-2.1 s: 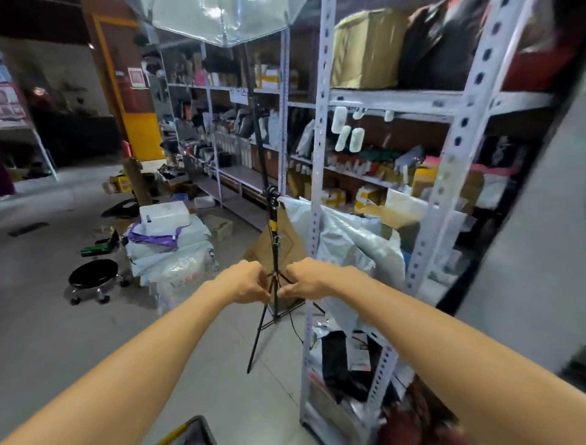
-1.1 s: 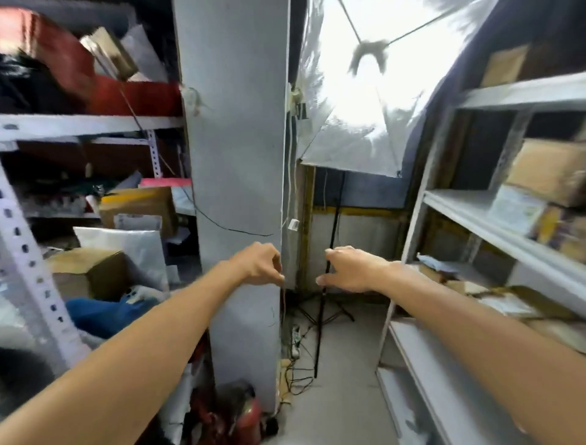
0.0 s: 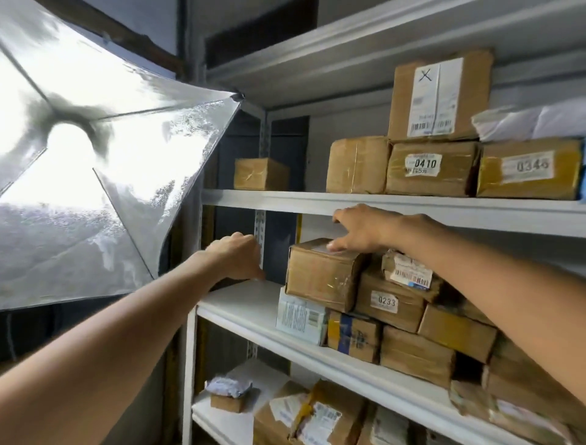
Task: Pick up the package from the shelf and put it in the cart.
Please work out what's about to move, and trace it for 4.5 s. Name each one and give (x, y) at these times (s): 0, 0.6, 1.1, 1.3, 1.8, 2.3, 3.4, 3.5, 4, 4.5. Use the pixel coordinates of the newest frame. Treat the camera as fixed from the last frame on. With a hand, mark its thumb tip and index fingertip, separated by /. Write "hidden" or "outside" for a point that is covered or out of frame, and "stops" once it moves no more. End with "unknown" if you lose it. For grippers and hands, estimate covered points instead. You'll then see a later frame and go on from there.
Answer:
taped brown cardboard box: (357, 166) (357, 166) (354, 167) (354, 167) (348, 167) (336, 165) (325, 155) (323, 155) (312, 155) (309, 134)
left hand: (267, 274)/(260, 261) (326, 179)/(318, 170) (340, 175)/(333, 158) (343, 178)/(333, 159) (333, 181)/(327, 162) (323, 179)/(313, 159) (306, 159)/(309, 148) (302, 165)/(304, 150) (297, 175)/(287, 143) (297, 171)/(277, 122)
right hand: (325, 246)/(334, 225) (360, 175)/(368, 161) (361, 172)/(367, 162) (365, 177)/(371, 155) (357, 174)/(375, 140) (340, 170)/(369, 133) (326, 159)/(362, 136) (329, 165)/(358, 134) (312, 176)/(353, 125) (318, 173)/(328, 121)

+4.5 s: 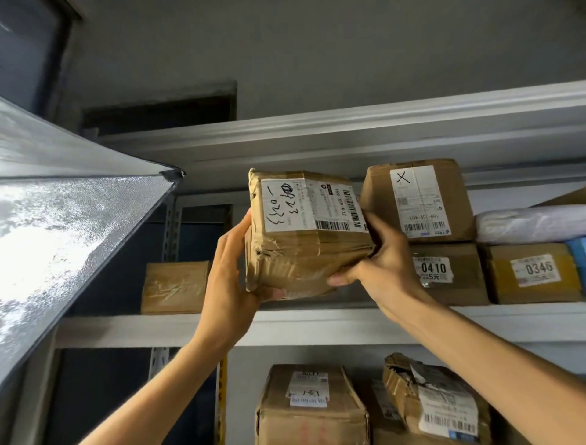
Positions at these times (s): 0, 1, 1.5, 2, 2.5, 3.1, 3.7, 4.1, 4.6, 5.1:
taped brown cardboard box: (307, 233) (270, 207) (285, 203) (279, 224) (268, 269) (267, 273) (260, 262) stops
cardboard box with X-marked label: (418, 202) (418, 202) (418, 202) (418, 202) (418, 202) (418, 202) (418, 202) (418, 204) (406, 197) (406, 198)
left hand: (295, 289)/(256, 214) (231, 230)/(250, 232) (261, 214)/(257, 194) (254, 226)/(257, 227) (243, 268)/(237, 255) (262, 265)/(254, 235) (368, 249)/(360, 224) (405, 238)/(386, 217) (393, 203)/(367, 184) (379, 165)/(366, 179)
right hand: (327, 290)/(333, 216) (302, 242)/(290, 182) (305, 189)/(307, 198) (296, 227)/(325, 207) (282, 275)/(300, 264) (299, 281)/(318, 257) (418, 231)/(435, 222) (423, 201)/(447, 181) (418, 197)/(441, 175) (425, 151)/(428, 165)

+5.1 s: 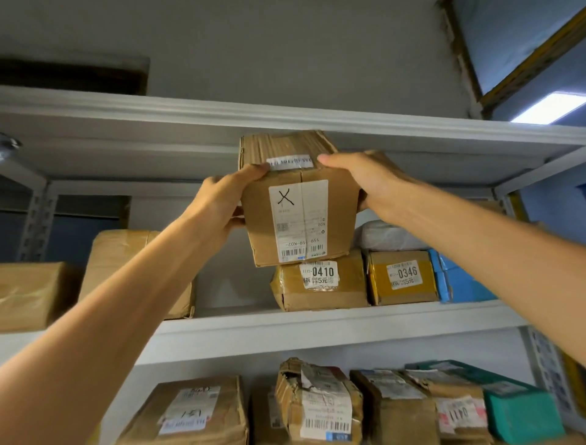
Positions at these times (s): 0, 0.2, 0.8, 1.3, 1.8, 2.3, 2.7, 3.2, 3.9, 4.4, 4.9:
cardboard box with X-marked label: (299, 202) (283, 173) (269, 144) (366, 122) outside hidden hidden hidden hidden hidden hidden
left hand: (269, 164)/(260, 178) (260, 194)/(254, 184) (248, 212)/(225, 166) (362, 214)/(331, 175) outside unknown
right hand: (315, 156)/(321, 171) (309, 173)/(318, 166) (299, 199)/(319, 133) (420, 187)/(453, 84) unknown

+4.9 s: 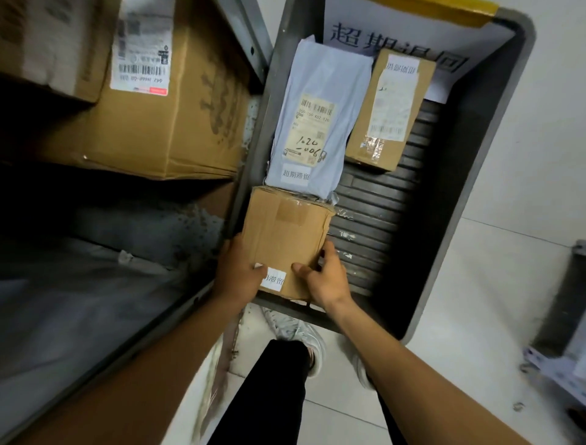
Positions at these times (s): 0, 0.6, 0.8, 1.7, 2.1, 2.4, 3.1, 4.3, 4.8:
cardboard box with X-marked label: (286, 242) (297, 251) (297, 251) (297, 251) hidden hidden hidden hidden hidden
left hand: (265, 268)/(246, 238) (294, 258)/(284, 218) (345, 300)/(339, 246) unknown
right hand: (293, 266)/(315, 240) (344, 289)/(353, 248) (404, 319)/(406, 258) unknown

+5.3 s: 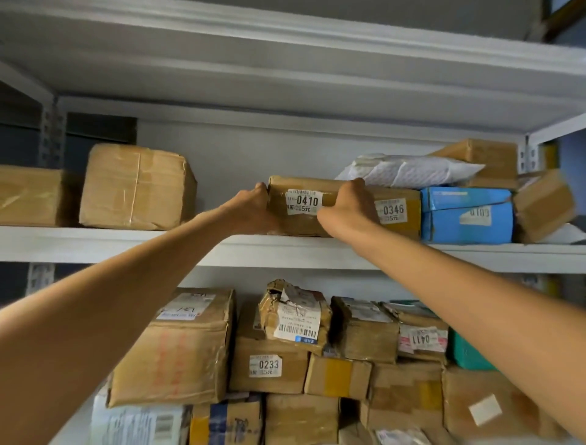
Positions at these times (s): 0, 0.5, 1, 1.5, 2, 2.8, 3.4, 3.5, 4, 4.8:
cardboard box labeled 0410: (305, 206) (280, 201) (276, 202) (277, 206) (281, 202) (274, 154) (275, 133) (278, 131) (233, 149) (262, 157)
left hand: (285, 225)/(265, 196) (260, 218)/(248, 201) (263, 165)/(254, 198) (259, 171)/(257, 196) (259, 207)/(247, 192) (241, 217)/(212, 121) (263, 195)/(210, 75) (275, 186)/(220, 65) (176, 146)/(201, 151) (223, 176)/(230, 155)
right hand: (324, 211)/(345, 189) (293, 194)/(316, 188) (312, 152)/(322, 188) (301, 167)/(310, 193) (297, 209)/(316, 197) (291, 199)/(315, 141) (305, 170)/(310, 149) (307, 168)/(306, 151) (284, 157)/(268, 146) (290, 169)/(310, 121)

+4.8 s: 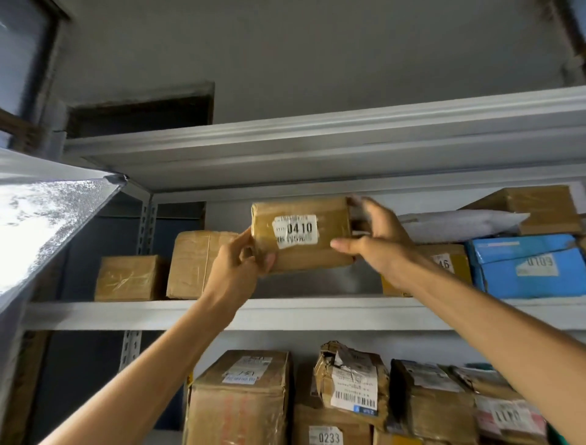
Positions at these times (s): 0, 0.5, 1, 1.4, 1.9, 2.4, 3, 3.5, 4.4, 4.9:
cardboard box labeled 0410: (303, 234) (290, 268) (283, 270) (292, 270) stops
white bubble mailer: (462, 225) (462, 225) (462, 225) (462, 225) (462, 225) (462, 225) (437, 227) (431, 228) (421, 220) (425, 201)
left hand: (273, 254)/(278, 236) (263, 280)/(255, 252) (255, 284)/(251, 265) (264, 270)/(258, 246) (381, 265)/(369, 249) (401, 274)/(391, 262) (381, 214)/(382, 231) (407, 224)/(392, 223) (386, 212)/(389, 216) (393, 200)/(384, 197)
right hand: (327, 242)/(341, 198) (313, 276)/(324, 245) (305, 278)/(314, 253) (321, 297)/(321, 261) (446, 291)/(450, 278) (522, 261)/(506, 244) (488, 205)/(505, 216) (466, 213)/(493, 209) (450, 201)/(456, 206) (461, 191)/(476, 183)

